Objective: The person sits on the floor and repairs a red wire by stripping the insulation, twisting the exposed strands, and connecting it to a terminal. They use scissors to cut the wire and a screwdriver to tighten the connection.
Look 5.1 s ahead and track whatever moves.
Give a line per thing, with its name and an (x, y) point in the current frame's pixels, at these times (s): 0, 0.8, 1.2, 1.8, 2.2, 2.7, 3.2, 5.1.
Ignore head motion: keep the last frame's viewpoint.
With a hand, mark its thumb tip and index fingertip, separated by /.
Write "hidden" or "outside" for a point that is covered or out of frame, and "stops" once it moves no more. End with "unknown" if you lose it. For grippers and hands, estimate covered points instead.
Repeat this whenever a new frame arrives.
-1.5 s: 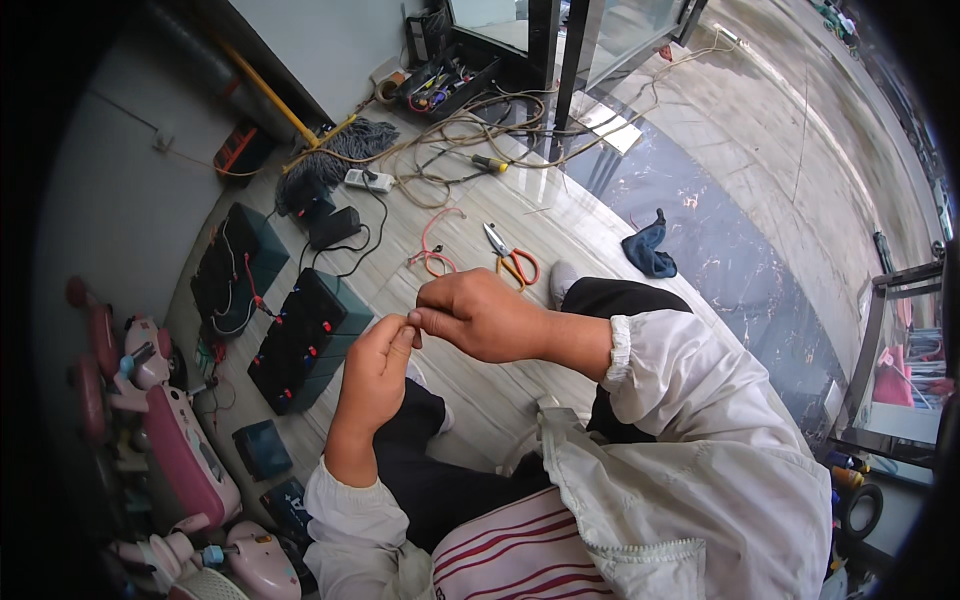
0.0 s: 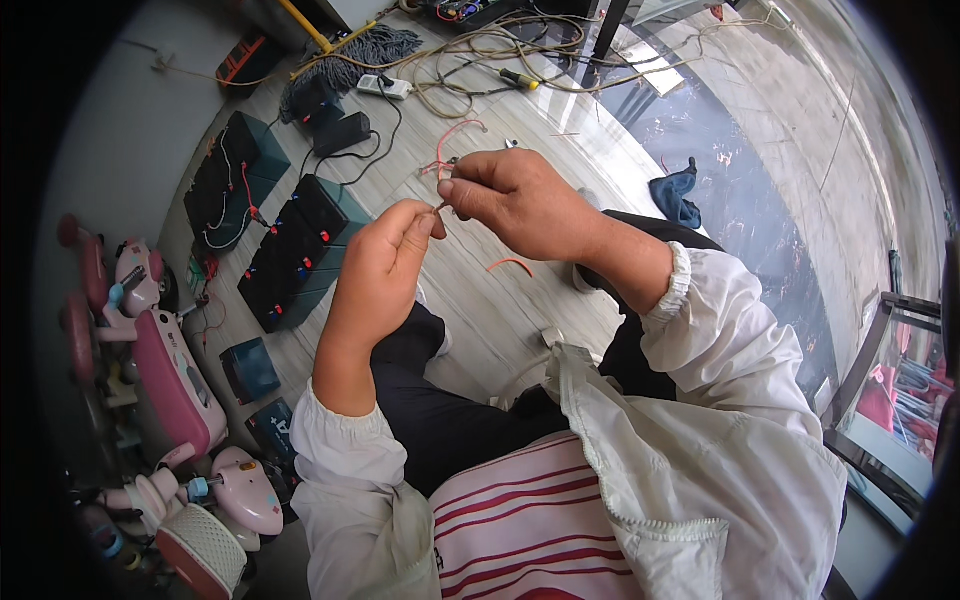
orange wire scraps: (510, 262) (510, 262) (510, 262) (510, 262) (502, 283) (558, 137) (580, 124) (663, 156)
short thin wire piece: (439, 208) (440, 212) (426, 227) (534, 154) hidden hidden hidden hidden
left hand: (430, 216)/(434, 227) (434, 218)/(442, 231) (408, 231)/(430, 248) (360, 322)/(361, 305) (356, 266)/(351, 252) (357, 161)/(357, 161) (360, 125)/(364, 133) (416, 139)/(421, 153)
right hand: (447, 198)/(469, 208) (449, 207)/(463, 205) (430, 203)/(433, 223) (539, 157)/(535, 150) (507, 277)/(511, 271) (572, 139)/(570, 134) (589, 135)/(597, 132) (657, 164)/(655, 167)

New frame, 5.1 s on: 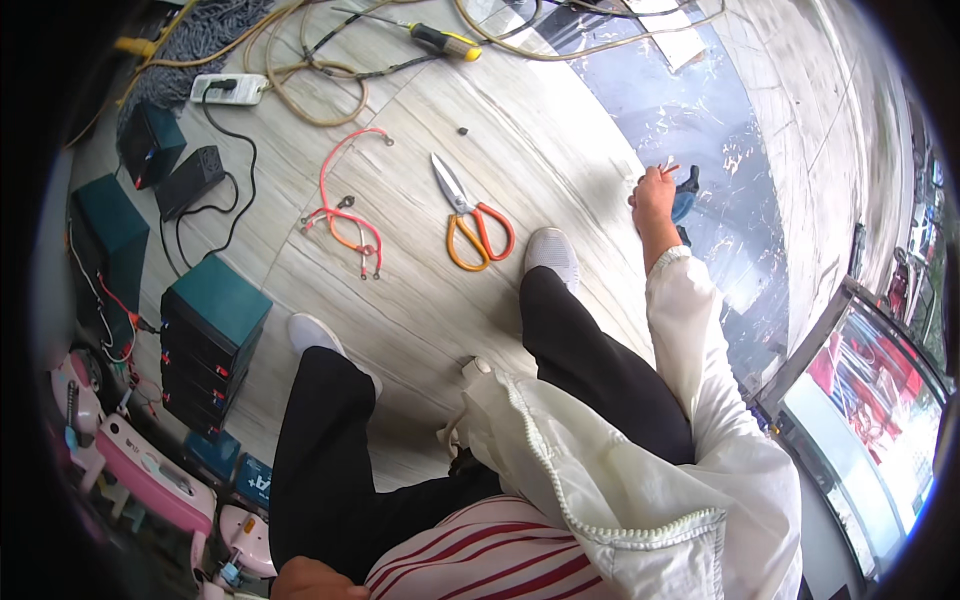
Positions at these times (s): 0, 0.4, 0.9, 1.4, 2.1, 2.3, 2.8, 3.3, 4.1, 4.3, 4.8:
orange wire scraps: (665, 171) (659, 160) (589, 164) (523, 157) (480, 122) (486, 92) (534, 228) hidden hidden hidden hidden
left hand: outside/(354, 581) (369, 592)/(373, 559) (371, 595)/(379, 569) outside/(356, 572) (246, 464)/(251, 444) (222, 387)/(222, 375) (340, 426)/(314, 388) unknown
right hand: (649, 168)/(646, 173) (655, 168)/(662, 172) (589, 153)/(577, 160) (536, 138)/(512, 140) (495, 158)/(498, 162) (492, 135)/(504, 140) (561, 181)/(503, 257) unknown

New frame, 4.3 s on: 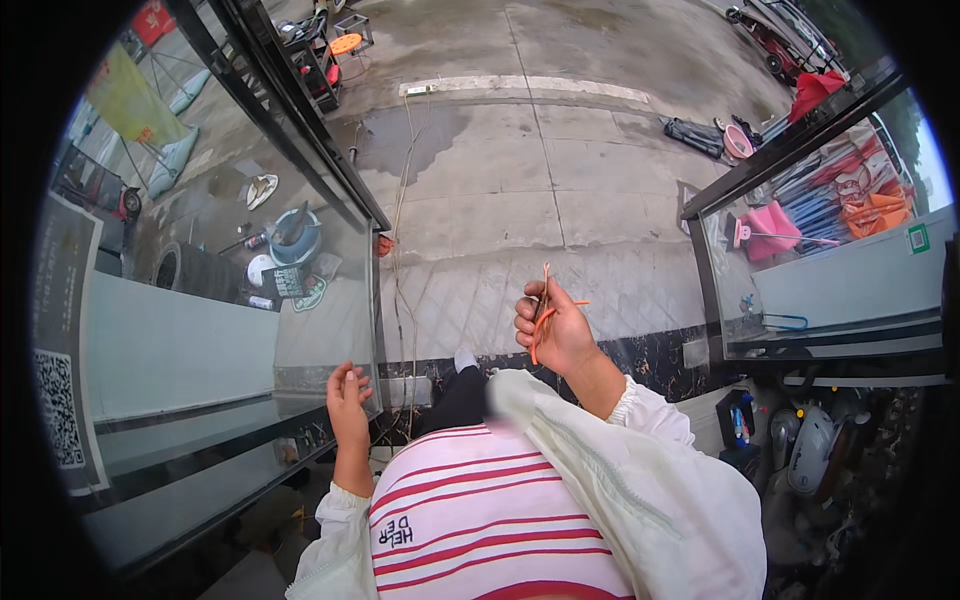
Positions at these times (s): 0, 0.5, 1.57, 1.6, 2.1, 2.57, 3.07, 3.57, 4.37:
orange wire scraps: (543, 312) (641, 210) (549, 11) (538, 5) outside outside (257, 40) (247, 52) hidden
left hand: (352, 371)/(353, 361) (394, 216)/(393, 217) (410, 72)/(408, 77) (409, 83)/(407, 89) (416, 63)/(420, 69) (397, 57)/(397, 63) (368, 50)/(372, 53) (387, 30)/(392, 33) outside
right hand: (553, 279)/(534, 292) (639, 194)/(630, 202) (543, 8)/(540, 11) (534, 2)/(531, 5) outside outside (254, 40)/(257, 42) (250, 58)/(250, 58) (345, 25)/(346, 28)

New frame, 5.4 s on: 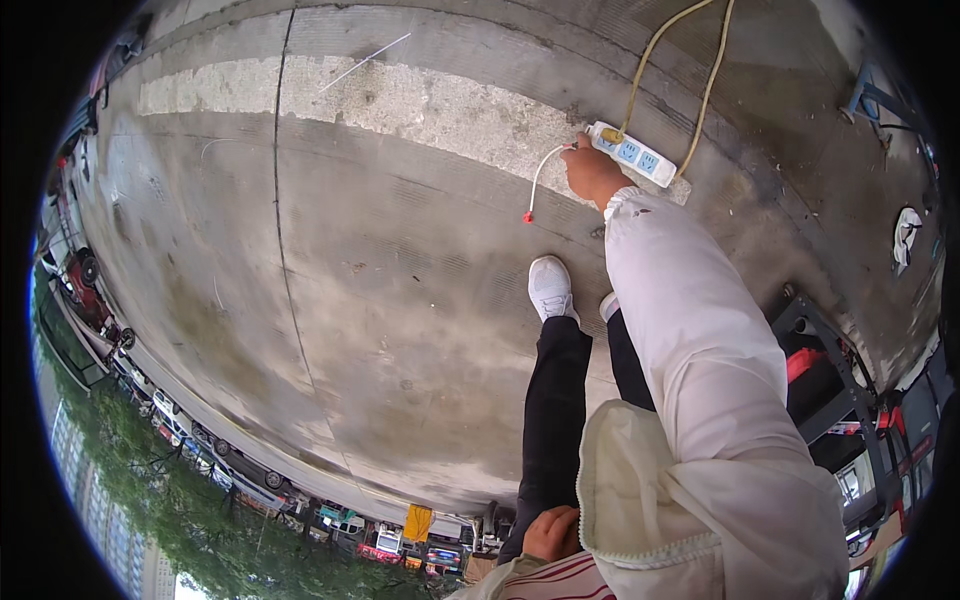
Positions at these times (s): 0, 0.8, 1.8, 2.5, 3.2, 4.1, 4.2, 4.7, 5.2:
white wire with red ends: (540, 169) hidden hidden outside outside hidden hidden outside (660, 572)

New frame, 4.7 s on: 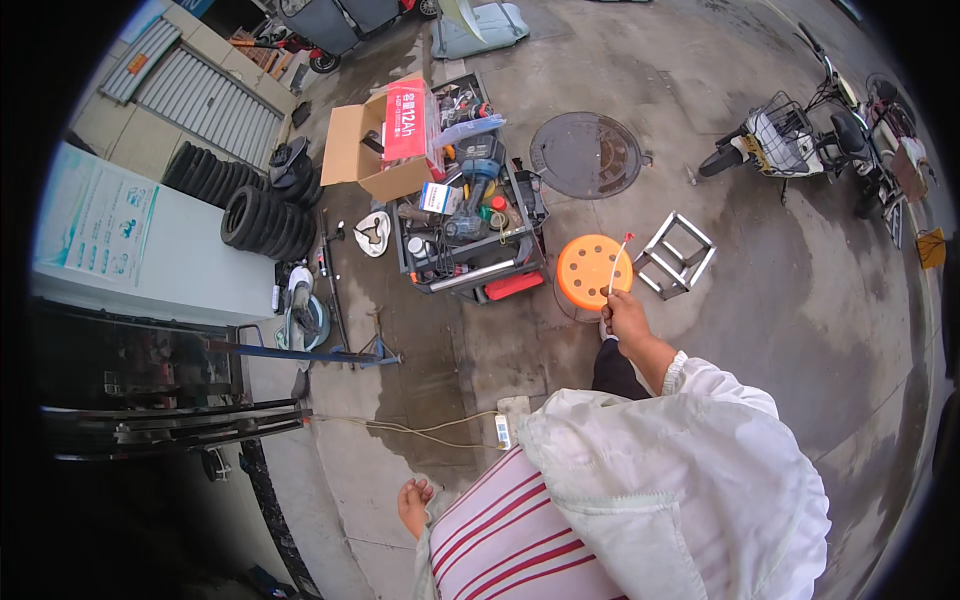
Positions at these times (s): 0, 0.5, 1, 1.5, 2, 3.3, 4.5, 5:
white wire with red ends: (615, 264) (673, 211) (610, 242) (544, 214) hidden hidden hidden hidden
left hand: (410, 485)/(414, 481) (501, 371)/(500, 372) (485, 410)/(486, 415) (505, 466)/(508, 471) (562, 572)/(565, 570) outside (229, 555)/(232, 556) (193, 520)/(196, 521)
right hand: (610, 295)/(598, 294) (667, 236)/(662, 233) (617, 262)/(615, 260) (557, 248)/(560, 235) (628, 356)/(633, 356) (286, 541)/(289, 540) (228, 494)/(231, 493) (204, 478)/(207, 479)

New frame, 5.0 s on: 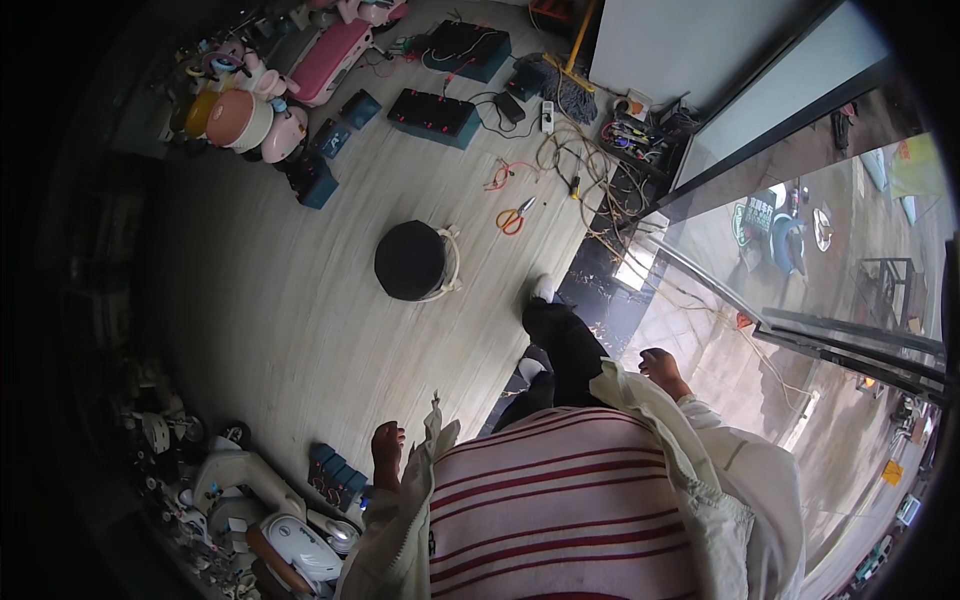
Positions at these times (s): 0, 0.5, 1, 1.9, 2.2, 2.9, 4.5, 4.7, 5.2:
red wire with ring terminals: (499, 174) (499, 174) (499, 174) (519, 185) (485, 152) (433, 175) (451, 163) stops
left hand: (395, 423)/(399, 424) (381, 264)/(382, 272) (458, 165)/(460, 170) (448, 102)/(454, 104) (461, 120)/(470, 120) (449, 151)/(453, 155) (448, 131)/(452, 136) stops
right hand: (644, 355)/(640, 358) (600, 250)/(594, 256) (541, 195)/(537, 200) (518, 184)/(518, 186) (478, 158)/(477, 160) (435, 197)/(428, 199) (480, 192)/(472, 182) (471, 190)/(474, 181) (470, 188)/(472, 181)

